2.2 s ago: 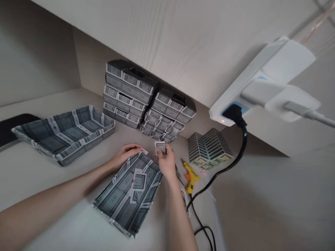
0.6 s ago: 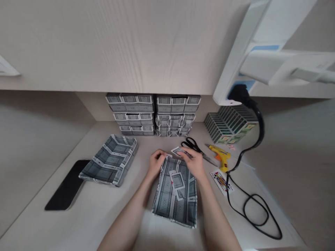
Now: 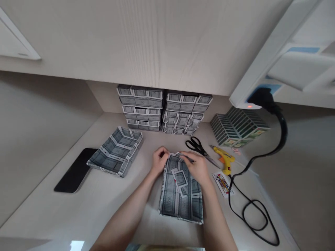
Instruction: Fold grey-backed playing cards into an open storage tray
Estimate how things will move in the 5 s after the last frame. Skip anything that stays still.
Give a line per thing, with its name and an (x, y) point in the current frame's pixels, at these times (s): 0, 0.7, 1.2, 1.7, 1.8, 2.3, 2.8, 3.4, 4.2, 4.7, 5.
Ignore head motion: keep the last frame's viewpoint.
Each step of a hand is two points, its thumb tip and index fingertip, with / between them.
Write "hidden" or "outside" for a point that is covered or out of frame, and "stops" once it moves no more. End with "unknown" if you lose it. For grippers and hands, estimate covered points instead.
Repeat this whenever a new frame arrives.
left hand: (169, 154)/(168, 157) (169, 150)/(167, 160) (166, 146)/(179, 156) (165, 146)/(178, 157) (166, 146)/(178, 157) (166, 146)/(178, 159) (168, 147)/(176, 160) (168, 148)/(173, 160) stops
right hand: (182, 157)/(178, 154) (177, 156)/(171, 154) (172, 156)/(164, 155) (173, 156)/(168, 155) (173, 156)/(168, 156) (174, 156)/(169, 156) (176, 156)/(174, 157) (173, 157)/(173, 157) (173, 157)/(172, 157) (175, 158)/(174, 157) (173, 157)/(171, 157)

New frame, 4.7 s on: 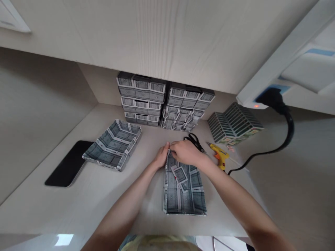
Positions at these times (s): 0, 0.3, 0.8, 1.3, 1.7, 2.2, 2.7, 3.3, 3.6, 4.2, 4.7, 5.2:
left hand: (168, 143)/(170, 155) (168, 143)/(171, 155) (168, 143)/(174, 155) (167, 143)/(176, 155) (167, 143)/(175, 156) (168, 143)/(176, 157) (170, 144)/(173, 158) (170, 144)/(173, 157) (171, 144)/(171, 157) (172, 145)/(171, 158) (170, 145)/(173, 155) (168, 143)/(183, 146)

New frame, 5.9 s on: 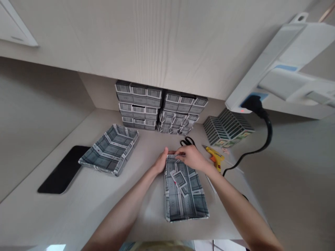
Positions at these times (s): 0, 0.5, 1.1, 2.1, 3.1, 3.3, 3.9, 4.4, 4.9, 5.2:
grey playing-card tray: (185, 189) (185, 190) (185, 190) (185, 190) (179, 185) stops
grey-backed card piece: (180, 179) (180, 179) (180, 179) (180, 179) (175, 177) (175, 177) (200, 151) (195, 154) (188, 152) (187, 152)
left hand: (167, 148)/(179, 157) (171, 153)/(179, 158) (169, 150)/(179, 151) (173, 156)/(179, 157) (168, 154)/(174, 154) stops
right hand: (176, 157)/(175, 158) (176, 158)/(173, 158) (180, 161)/(172, 158) (185, 160)/(180, 161) (176, 181)/(170, 176) (180, 185)/(171, 173) (198, 150)/(194, 146) (194, 158)/(191, 156) (191, 156)/(188, 155) (190, 155)/(186, 153)

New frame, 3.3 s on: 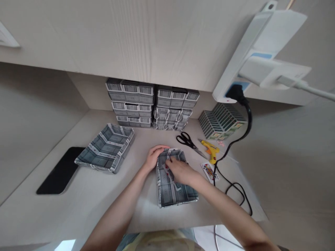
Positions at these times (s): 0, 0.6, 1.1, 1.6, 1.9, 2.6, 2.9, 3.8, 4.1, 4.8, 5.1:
grey-backed card piece: (172, 172) (193, 144) (190, 148) (183, 146) (182, 146) (181, 147) (181, 147) (179, 148) stops
right hand: (176, 178)/(167, 168) (191, 143)/(188, 139) (188, 151)/(186, 150) (186, 150)/(183, 150) (185, 149)/(181, 148) (183, 149)/(181, 151) (184, 149)/(180, 151) (182, 150)/(182, 152) (180, 149)/(180, 151) stops

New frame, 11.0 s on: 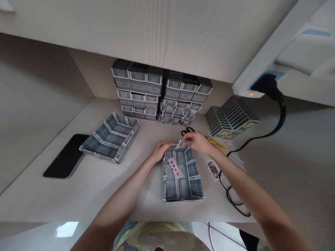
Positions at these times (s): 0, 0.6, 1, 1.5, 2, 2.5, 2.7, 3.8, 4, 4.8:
right hand: (183, 144)/(182, 143) (186, 146)/(186, 147) (187, 148)/(188, 150) (183, 147)/(183, 148) (183, 148)/(184, 148) (183, 148)/(183, 151) (183, 149)/(183, 150) (185, 147)/(182, 148) (183, 148)/(183, 149) (188, 149)/(183, 151)

